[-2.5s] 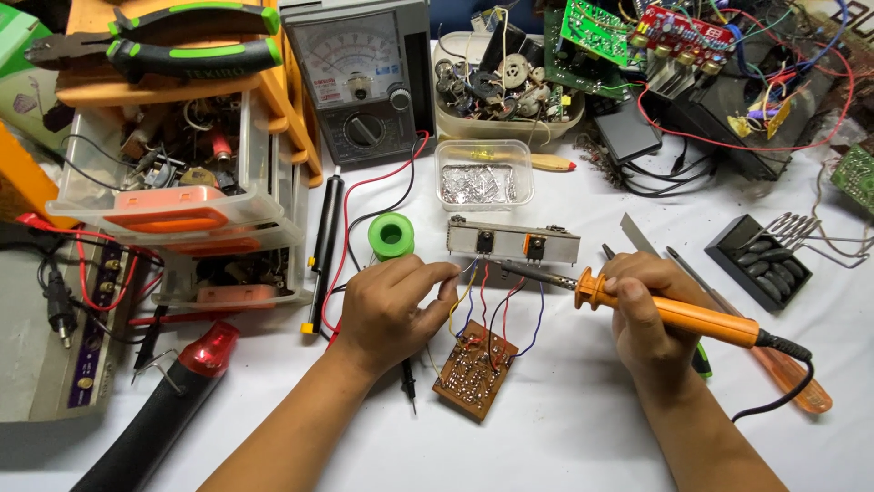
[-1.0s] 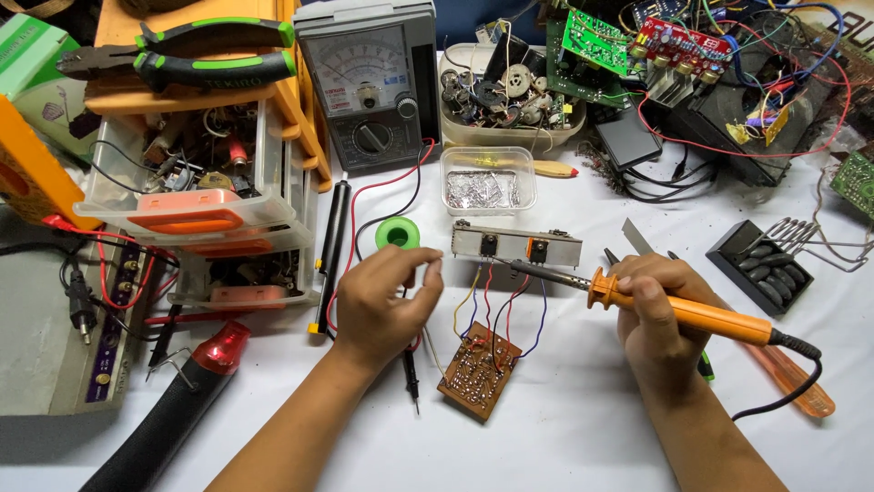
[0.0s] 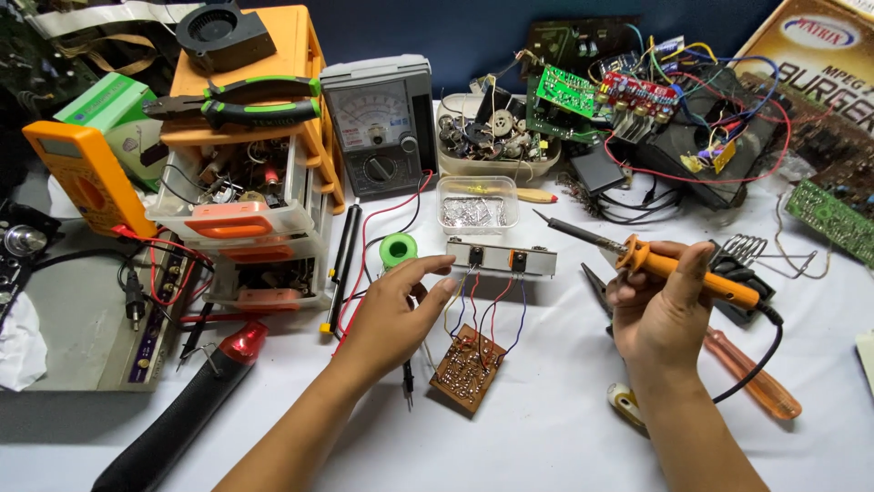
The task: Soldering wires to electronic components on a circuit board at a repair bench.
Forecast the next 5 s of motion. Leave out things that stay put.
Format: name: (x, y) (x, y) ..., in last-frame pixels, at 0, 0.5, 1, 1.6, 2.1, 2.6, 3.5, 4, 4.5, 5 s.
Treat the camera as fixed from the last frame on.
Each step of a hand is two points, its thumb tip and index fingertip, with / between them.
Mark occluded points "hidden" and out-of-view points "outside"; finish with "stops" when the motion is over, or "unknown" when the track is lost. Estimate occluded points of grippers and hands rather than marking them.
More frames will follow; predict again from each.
orange soldering iron: (669, 268) (658, 270) (656, 272) (656, 272) (653, 272) (638, 276) (618, 291) (611, 296) stops
short yellow wire: (448, 313) (447, 312) (442, 317) (459, 306) (460, 301) (463, 299) (475, 280) stops
left hand: (451, 284)/(457, 265) (451, 295)/(456, 281) (434, 305)/(447, 295) (458, 308)/(482, 289) (464, 290)/(476, 287) (458, 286)/(472, 280) stops
right hand: (706, 248)/(659, 254) (695, 244)/(646, 250) (689, 246)/(641, 252) (688, 246)/(640, 251) (685, 248)/(636, 253) (666, 254)/(621, 262) (612, 273)/(597, 281) (600, 279)/(591, 282) (595, 279)/(588, 288) (594, 279)/(587, 289)

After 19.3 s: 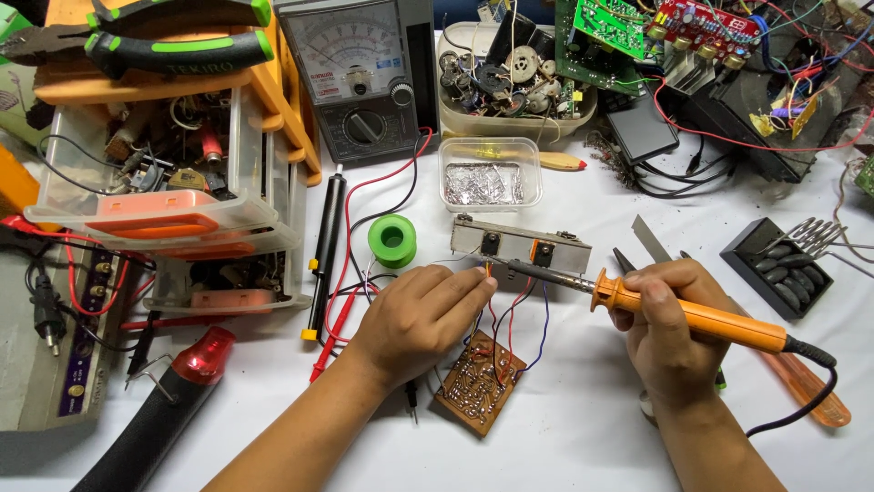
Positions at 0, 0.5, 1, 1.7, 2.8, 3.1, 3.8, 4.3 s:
orange soldering iron: (660, 307) (697, 308) (710, 309) (727, 305) (724, 304) (722, 304) (695, 308) (687, 307)
left hand: (475, 283)/(487, 281) (474, 283)/(489, 282) (470, 286)/(488, 282) (473, 295)/(479, 276) (494, 307)/(484, 275) (498, 315)/(480, 277) (480, 304)/(484, 304) (483, 289)/(481, 304)
right hand: (653, 283)/(635, 290) (697, 287)/(673, 296) (716, 284)/(688, 292) (736, 284)/(705, 290) (726, 280)/(700, 287) (726, 279)/(698, 288) (694, 281)/(672, 291) (687, 283)/(663, 293)

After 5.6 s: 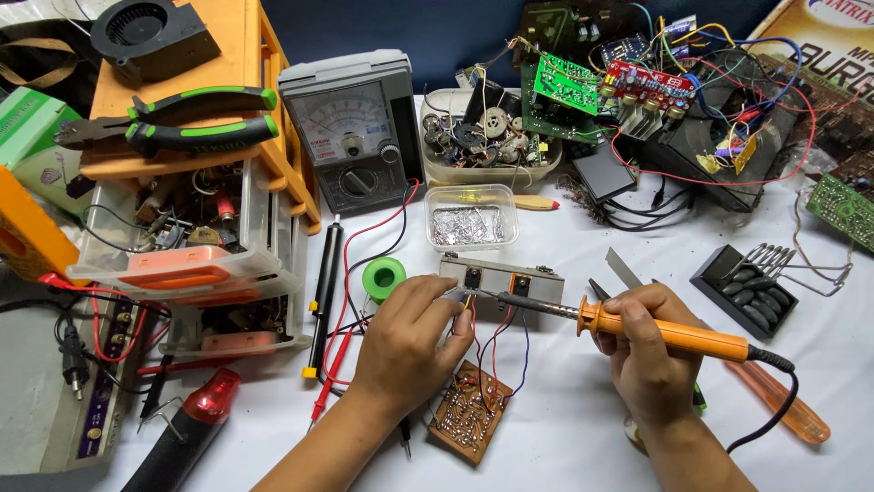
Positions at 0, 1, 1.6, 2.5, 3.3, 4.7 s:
right hand: (630, 304)/(612, 317) (635, 304)/(617, 315) (635, 306)/(615, 321) (623, 311)/(610, 326) (610, 307)/(599, 320) (609, 308)/(599, 322)

